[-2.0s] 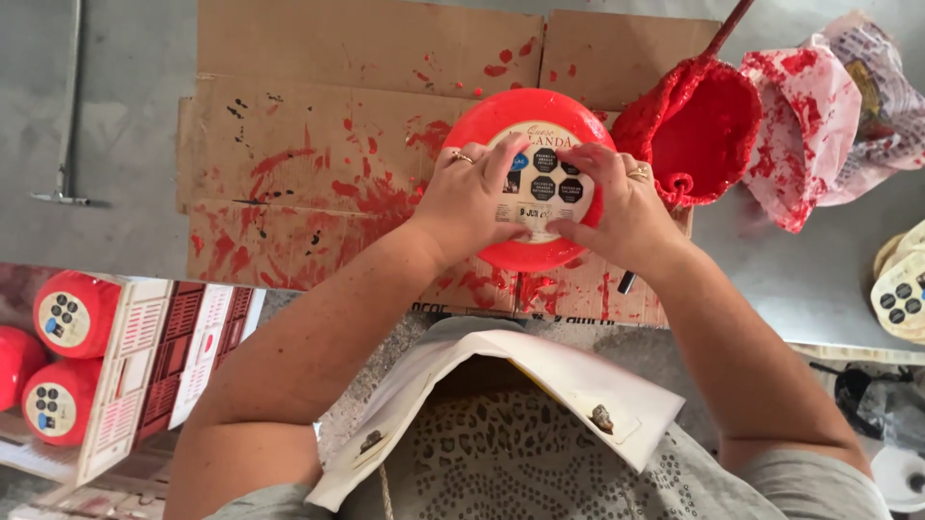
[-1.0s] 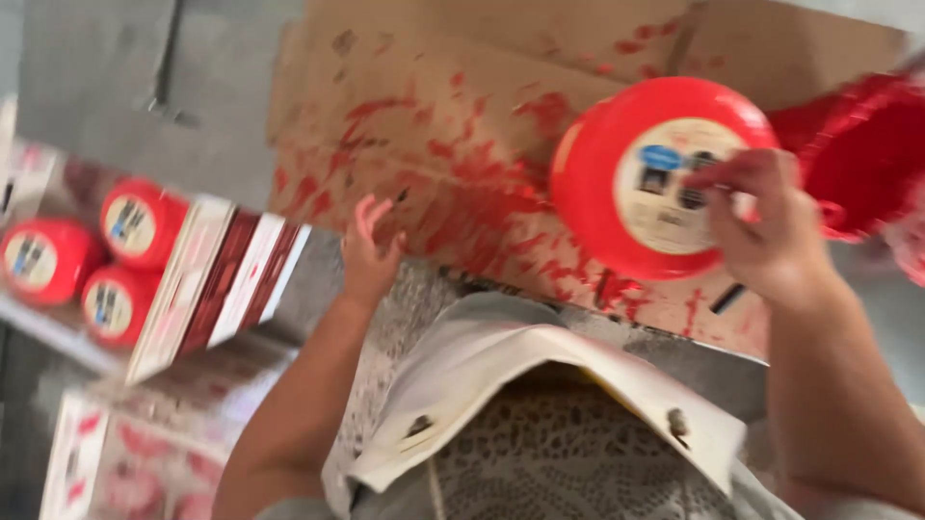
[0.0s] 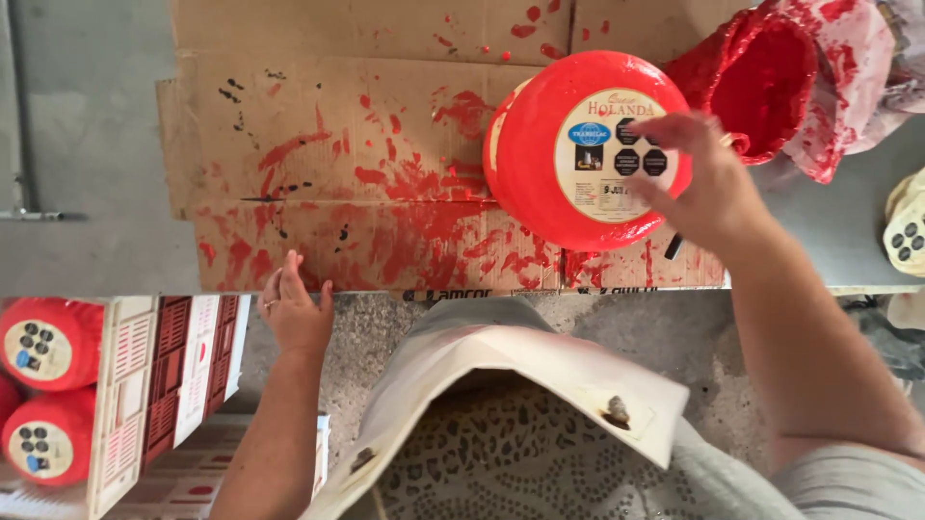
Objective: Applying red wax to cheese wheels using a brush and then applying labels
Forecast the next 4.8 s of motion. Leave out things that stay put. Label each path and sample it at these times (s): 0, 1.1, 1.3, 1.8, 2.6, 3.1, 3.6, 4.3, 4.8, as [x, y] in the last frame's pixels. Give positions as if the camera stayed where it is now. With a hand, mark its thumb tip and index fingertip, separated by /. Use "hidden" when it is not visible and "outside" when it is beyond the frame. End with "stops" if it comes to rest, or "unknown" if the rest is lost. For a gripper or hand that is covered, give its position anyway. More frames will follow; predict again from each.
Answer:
left hand: [326, 283]/[289, 253] [328, 286]/[292, 254] [334, 292]/[297, 260] [353, 296]/[307, 271] [354, 287]/[309, 271] [389, 245]/[337, 214] [450, 214]/[415, 175] [473, 119]/[522, 149] [477, 146]/[483, 134]
right hand: [636, 167]/[659, 126] [669, 160]/[681, 114] [654, 192]/[647, 171] [597, 150]/[584, 129] [640, 108]/[610, 87] [674, 213]/[653, 206] [720, 193]/[697, 185] [676, 147]/[648, 132] unknown

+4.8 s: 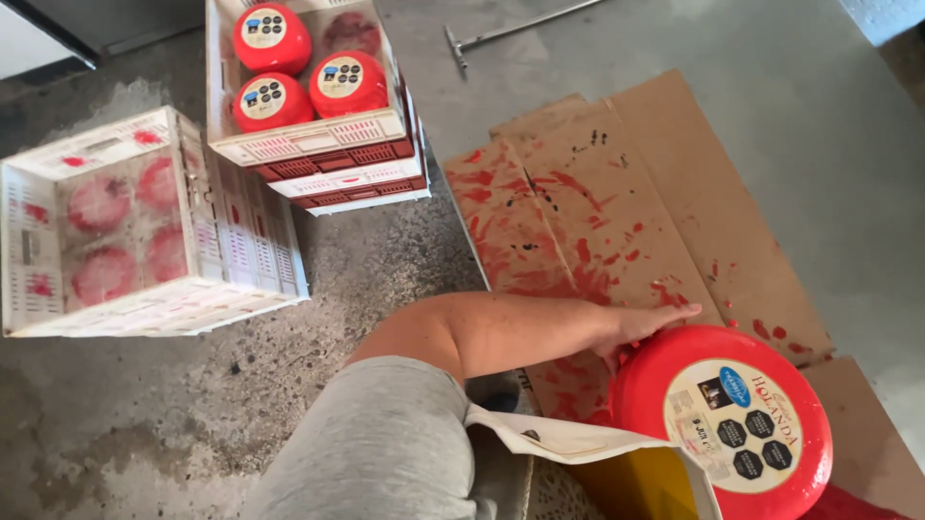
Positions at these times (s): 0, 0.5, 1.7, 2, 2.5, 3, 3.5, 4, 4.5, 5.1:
red cheese wheel with label: [723, 423] [557, 300] [314, 15] [337, 17] [347, 21] [340, 11] [340, 11] [340, 11] [340, 11] hidden
white perforated crate with red stains: [101, 224] [101, 224] [101, 224] [101, 224] [101, 224] [101, 224] [101, 224] [142, 235] [108, 200] [286, 51]
left hand: [692, 310]/[682, 319] [495, 204]/[514, 242] outside/[289, 11] outside/[326, 12] outside/[336, 9] outside [166, 268]/[148, 283] [156, 290]/[172, 312] [103, 306]/[119, 321] [185, 98]/[184, 105]

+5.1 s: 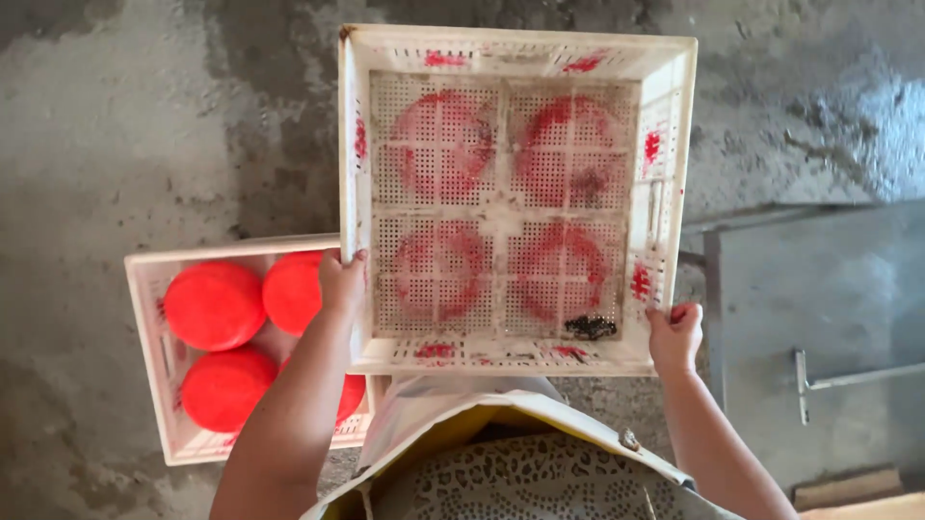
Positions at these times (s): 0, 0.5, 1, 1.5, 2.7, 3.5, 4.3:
white perforated crate with red stains: [509, 207] [537, 190] [543, 220] stops
partly waxed red and yellow cheese wheel: hidden hidden [316, 389] [316, 389] [294, 411] outside outside
left hand: [364, 253]/[358, 258] [403, 230]/[390, 233] [392, 276]/[354, 269] [336, 407]/[326, 419] [261, 431]/[269, 421] outside outside
right hand: [653, 310]/[676, 316] [668, 294]/[686, 304] [611, 315]/[631, 286] [387, 391]/[378, 373] [304, 366]/[303, 376] outside outside

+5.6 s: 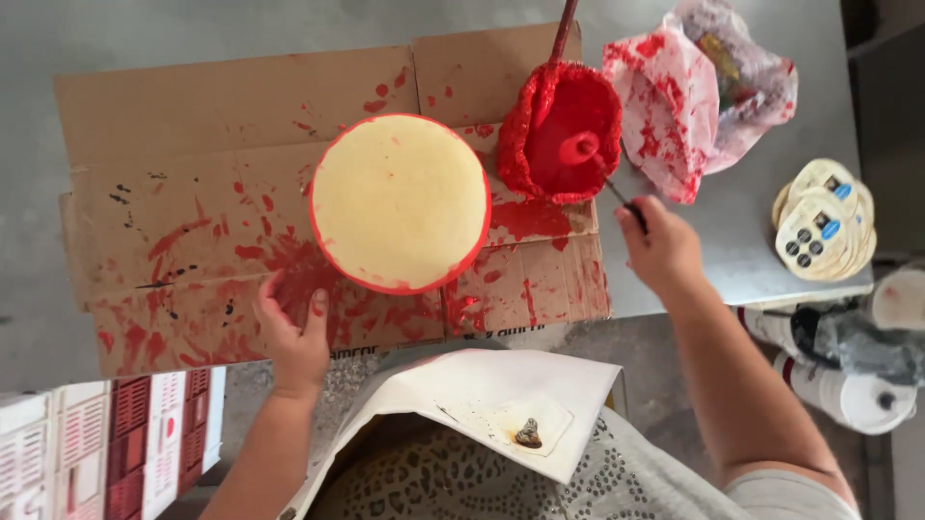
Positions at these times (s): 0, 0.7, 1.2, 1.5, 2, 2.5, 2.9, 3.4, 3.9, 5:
small wax roller with black handle: [590, 156] [611, 120] [571, 122] [406, 175] [482, 146] [505, 192] [486, 148] [479, 151] [455, 134] [476, 157]
left hand: [326, 291]/[281, 271] [323, 326]/[287, 314] [335, 332]/[293, 321] [319, 331]/[284, 316] [272, 318]/[232, 299] [320, 198]/[298, 173] [346, 142]/[331, 133] [316, 147]/[312, 142] [325, 147]/[321, 147] [326, 147]/[323, 146]
right hand: [616, 215]/[625, 210] [646, 178]/[633, 179] [610, 183]/[595, 184] [487, 209]/[477, 189] [543, 202]/[534, 176] [552, 236]/[546, 228] [524, 207]/[517, 196] [507, 213]/[500, 202] [502, 198]/[495, 182] [514, 219]/[506, 207]

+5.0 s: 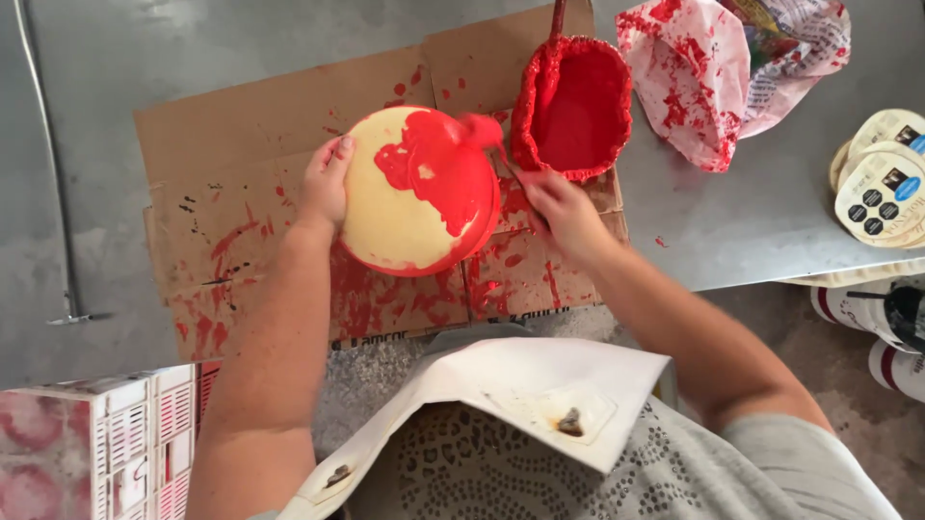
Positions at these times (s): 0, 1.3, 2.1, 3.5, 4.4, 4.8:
partly waxed red and yellow cheese wheel: [416, 191] [402, 194] [402, 194] [400, 206] [407, 206] [409, 202]
small wax roller with black handle: [480, 134] [493, 182] [468, 135] [488, 181] [441, 126] [445, 183]
left hand: [347, 140]/[347, 141] [324, 188]/[326, 187] [331, 172]/[360, 170] [338, 235]/[350, 217] [380, 261]/[386, 256] [382, 265]/[378, 260]
right hand: [526, 195]/[518, 184] [548, 221]/[543, 213] [519, 194]/[510, 183] [535, 238]/[527, 231] [503, 180]/[498, 171] [527, 205]/[495, 183]

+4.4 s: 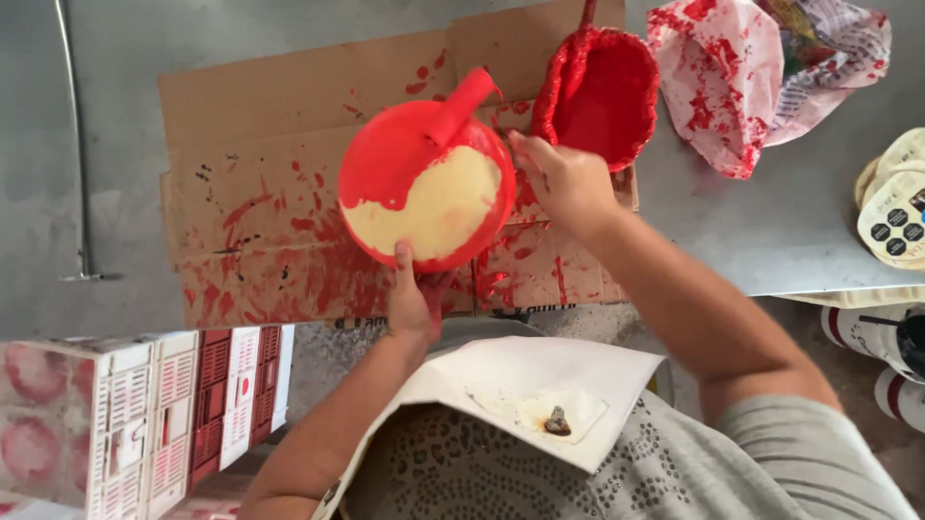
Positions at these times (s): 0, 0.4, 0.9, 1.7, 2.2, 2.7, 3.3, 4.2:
small wax roller with black handle: [465, 107] [465, 165] [501, 164] [488, 121] [483, 102] [489, 123] [486, 110] [510, 200]
left hand: [394, 240]/[399, 236] [396, 244]/[392, 241] [383, 235]/[407, 234] [374, 240]/[402, 232] [402, 236]/[419, 228] [414, 253]/[443, 248] [399, 304]/[402, 300] [377, 299]/[388, 296]
right hand: [524, 166]/[520, 157] [547, 193]/[517, 167] [569, 213]/[553, 194] [530, 189]/[526, 178] [528, 172]/[524, 160] [557, 192]/[538, 167] [540, 164]/[539, 156] [579, 249]/[557, 220]

